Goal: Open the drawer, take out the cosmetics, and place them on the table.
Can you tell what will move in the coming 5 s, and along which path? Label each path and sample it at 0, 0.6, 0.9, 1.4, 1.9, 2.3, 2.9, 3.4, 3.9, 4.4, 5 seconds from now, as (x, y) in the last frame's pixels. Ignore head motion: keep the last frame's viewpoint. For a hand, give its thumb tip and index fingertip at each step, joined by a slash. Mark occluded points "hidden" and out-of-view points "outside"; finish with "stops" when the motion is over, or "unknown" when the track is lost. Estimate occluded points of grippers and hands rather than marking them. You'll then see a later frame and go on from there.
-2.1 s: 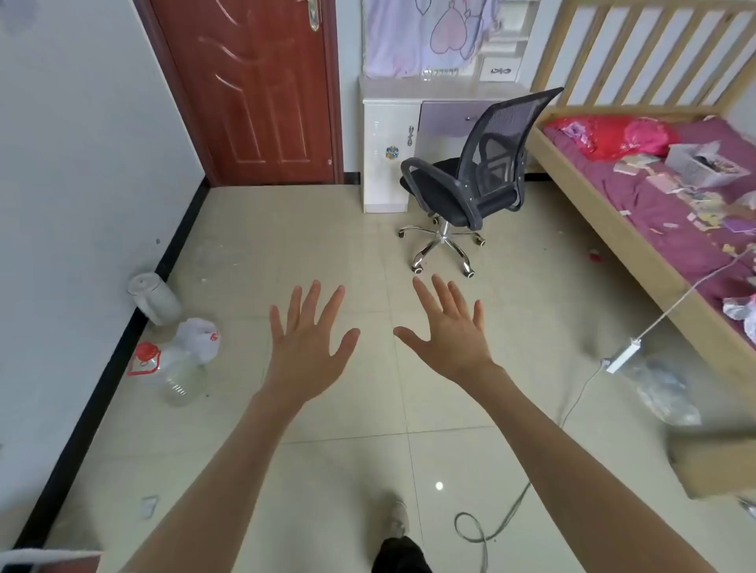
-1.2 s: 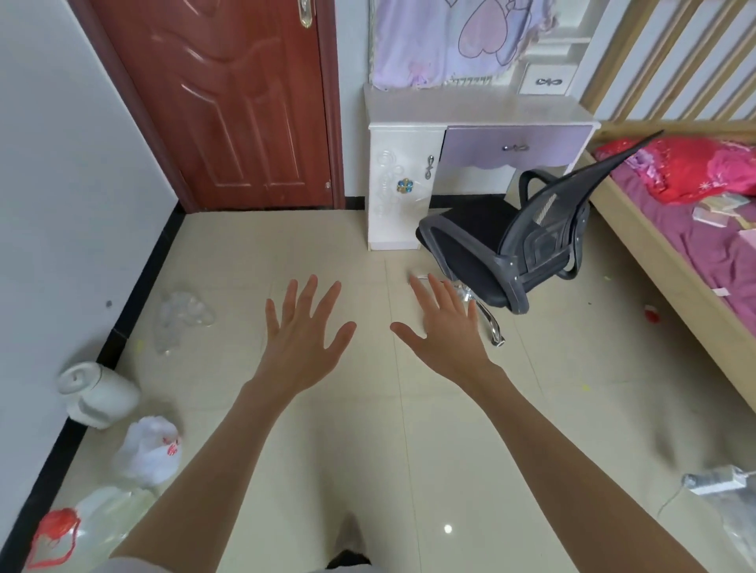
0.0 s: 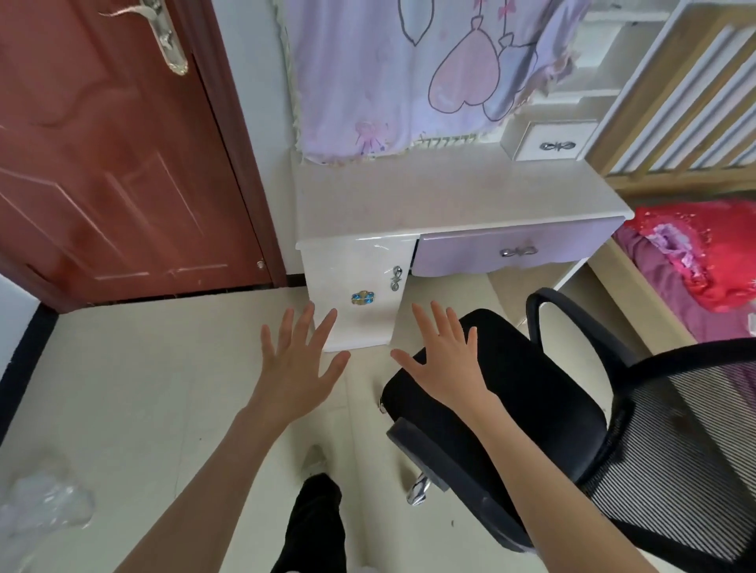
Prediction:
lilac-front drawer: (516, 248) (516, 248) (516, 248) (516, 248) (524, 244) (522, 264) (523, 273) (516, 270) (515, 265) (519, 257) (519, 257)
cream oval bottle: hidden hidden hidden hidden hidden (431, 297) (431, 297) (431, 297) (431, 297) (431, 297) (443, 308)
left hand: (346, 354)/(330, 306) (352, 232)/(356, 214) (401, 215)/(407, 208) (457, 218)/(467, 219) (454, 219)/(470, 217) (456, 220)/(469, 217) (457, 219)/(469, 218) (460, 217)/(469, 219) (460, 224)/(468, 219) (438, 272)/(459, 270) (439, 284)/(454, 276)
right hand: (394, 346)/(417, 298) (392, 243)/(420, 220) (433, 235)/(456, 231) (506, 247)/(501, 250) (508, 253)/(508, 248) (516, 273)/(515, 270) (529, 276)/(519, 276) (522, 272)/(522, 281) (521, 271)/(526, 271) (519, 263)/(522, 259) (485, 271)/(507, 264)

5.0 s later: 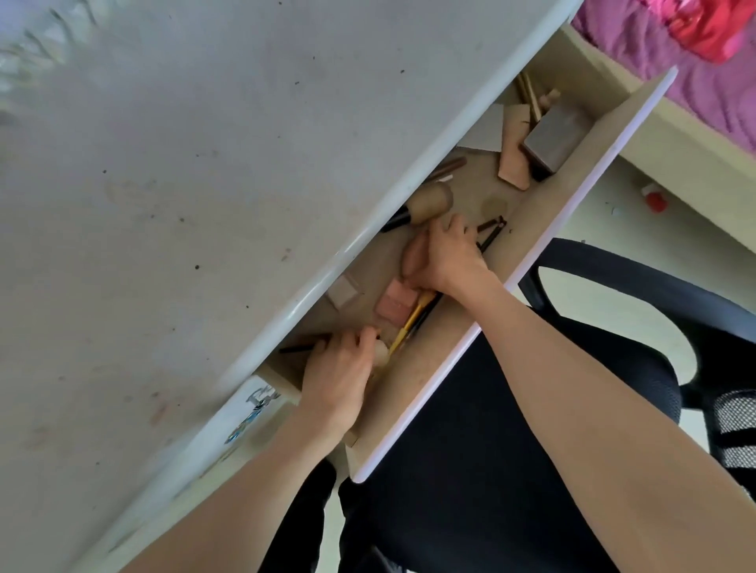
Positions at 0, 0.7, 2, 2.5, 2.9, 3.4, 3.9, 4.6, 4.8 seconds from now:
cream oval bottle: (377, 353) (164, 237) outside stops
rounded pink compact: (417, 256) (258, 216) (3, 144) stops
square pink blush case: (397, 302) (397, 302) (397, 302) (397, 302) (384, 314) (385, 333) (392, 307) (112, 241) (61, 201)
peach lip gloss tube: (347, 323) (347, 323) hidden hidden (368, 341) (370, 354) (359, 355) outside outside
thin black and gold brush: (301, 347) (301, 347) (301, 347) (301, 347) (368, 348) (368, 358) (368, 370) outside outside
left hand: (354, 387)/(366, 351) (124, 224)/(82, 208) (164, 345)/(168, 308) (338, 368)/(360, 327) (334, 342)/(342, 341) (331, 382)/(335, 379) (357, 363)/(355, 359) (16, 289)/(30, 297) (8, 245)/outside
right hand: (408, 280)/(433, 232) (239, 203)/(265, 174) (229, 303)/(236, 260) (412, 306)/(399, 281) (381, 305)/(386, 280) (389, 331)/(377, 305) (411, 305)/(389, 279) (118, 233)/(140, 213) (67, 189)/(93, 165)

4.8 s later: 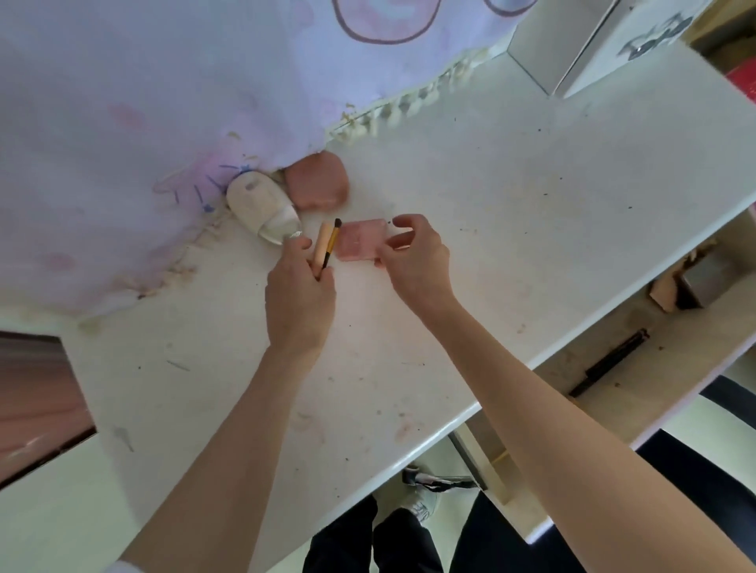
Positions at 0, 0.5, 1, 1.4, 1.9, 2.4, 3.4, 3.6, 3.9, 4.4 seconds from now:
square pink blush case: (361, 240) (348, 221) stops
peach lip gloss tube: (321, 246) (321, 238) (299, 243) stops
thin black and gold brush: (331, 246) (327, 246) (366, 265) (351, 264) (308, 258) stops
yellow makeup brush: (568, 428) (568, 428) (568, 428) (568, 428) (568, 428) (568, 428) (554, 415) (561, 415) (584, 385) (388, 319)
bunch of black makeup pencils: (612, 360) (612, 360) (612, 360) (612, 360) (612, 360) (612, 360) (612, 370) (612, 375) (601, 388) (609, 439)
left hand: (322, 263)/(309, 238) (319, 277)/(298, 248) (382, 327)/(357, 282) (369, 303)/(350, 267) (364, 298)/(335, 257) (576, 455)/(589, 436) (545, 428)/(546, 419) (551, 430)/(554, 419) (571, 411)/(594, 402) (385, 347)/(391, 324)
right hand: (381, 236)/(391, 219) (372, 264)/(382, 216) (500, 359)/(494, 331) (528, 378)/(528, 339) (485, 365)/(496, 321) (609, 394)/(593, 371) (605, 383)/(595, 384) (610, 392)/(589, 379) (614, 395)/(601, 390) (586, 438)/(599, 463)

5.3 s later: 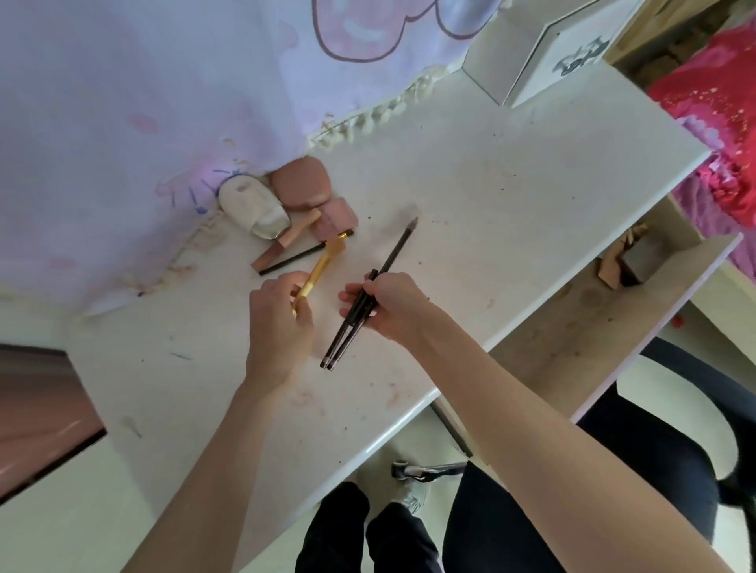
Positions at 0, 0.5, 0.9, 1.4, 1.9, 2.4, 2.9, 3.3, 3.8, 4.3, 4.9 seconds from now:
yellow makeup brush: (317, 272) (315, 254) stops
bunch of black makeup pencils: (367, 297) (341, 253) stops
round beige foundation bottle with black cap: (560, 290) (560, 290) (560, 290) (560, 290) (560, 290) (546, 312) (576, 314) (548, 312) (413, 224) (390, 211) (390, 211)
small clear square eyeshadow case: (472, 339) (472, 339) (472, 339) (472, 339) (478, 344) (484, 349) (531, 375) (438, 337) (374, 276) (365, 269) (354, 260)
left hand: (296, 297)/(306, 275) (332, 318)/(326, 283) (342, 308)/(336, 271) (513, 419)/(518, 398) (484, 373)/(495, 329) (484, 378)/(500, 358) (540, 389)/(544, 356) (450, 348)/(448, 324) (374, 292)/(380, 284) (369, 289)/(371, 264) (504, 402)/(510, 380)
right hand: (364, 286)/(355, 282) (366, 266)/(372, 237) (383, 306)/(382, 268) (541, 379)/(535, 364) (545, 323)/(547, 280) (555, 309)/(549, 288) (572, 321)/(566, 301) (537, 297)/(533, 282) (409, 225)/(406, 203) (401, 230)/(417, 203) (543, 348)/(525, 332)

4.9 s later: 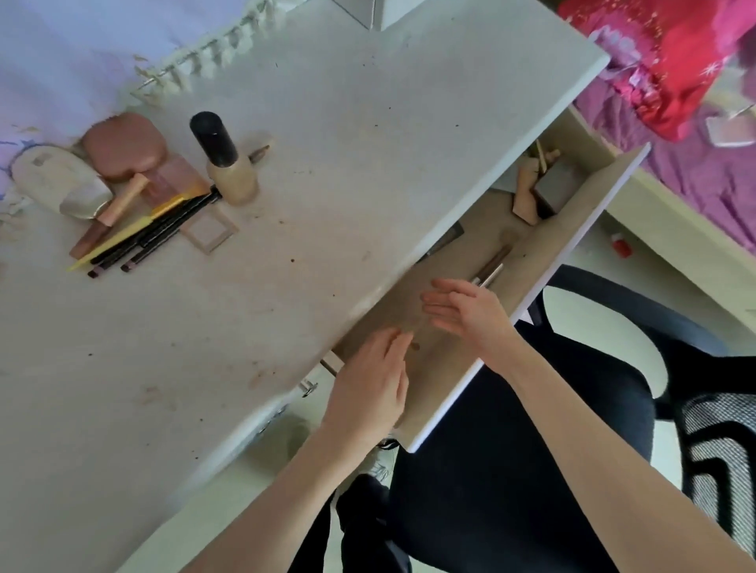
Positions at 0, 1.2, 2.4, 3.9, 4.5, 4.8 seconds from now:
rectangular foundation bottle with black cap: (444, 240) (441, 282) (487, 227) (297, 100) stops
dark blue lipstick tube: hidden (398, 324) (418, 258) (268, 78) stops
pair of gold-handled brushes: hidden (399, 292) (407, 297) (267, 119) stops
left hand: (399, 362)/(407, 337) (377, 335)/(391, 282) (439, 275)/(429, 248) (357, 210)/(348, 176) (450, 293)/(465, 262) (440, 269)/(451, 246)
right hand: (444, 298)/(428, 284) (468, 280)/(455, 259) (483, 219)/(479, 226) (410, 140)/(393, 147) (495, 246)/(486, 237) (479, 256)/(478, 234)

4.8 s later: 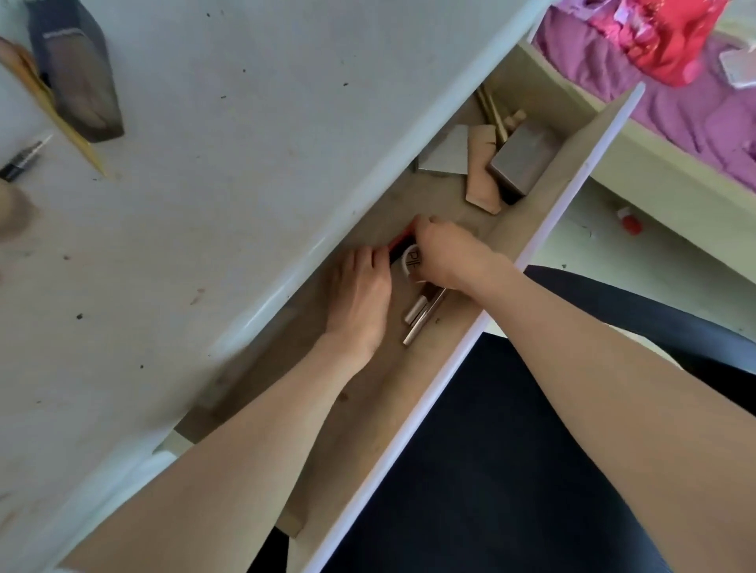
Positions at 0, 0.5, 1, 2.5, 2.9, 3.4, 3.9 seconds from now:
red and black pencil pair: (399, 246) (387, 264) (358, 282) (321, 361) (261, 372) (44, 307) (36, 250)
silver and brown cosmetic pen pair: (423, 312) (423, 312) (416, 320) (371, 293) (381, 289) (109, 240) (16, 188)
small round white-rimmed jar: (413, 261) (408, 276) (396, 292) (384, 304) (377, 312) (155, 241) (70, 188)
left hand: (363, 286)/(378, 253) (351, 308)/(353, 289) (361, 309)/(358, 323) (319, 391)/(317, 399) (247, 423)/(282, 422) (48, 411)/outside (58, 339)/(51, 279)
right hand: (418, 263)/(416, 233) (401, 296)/(404, 248) (424, 311)/(427, 300) (392, 297)/(407, 288) (345, 306)/(402, 307) (108, 269)/(171, 236) (55, 241)/(51, 162)

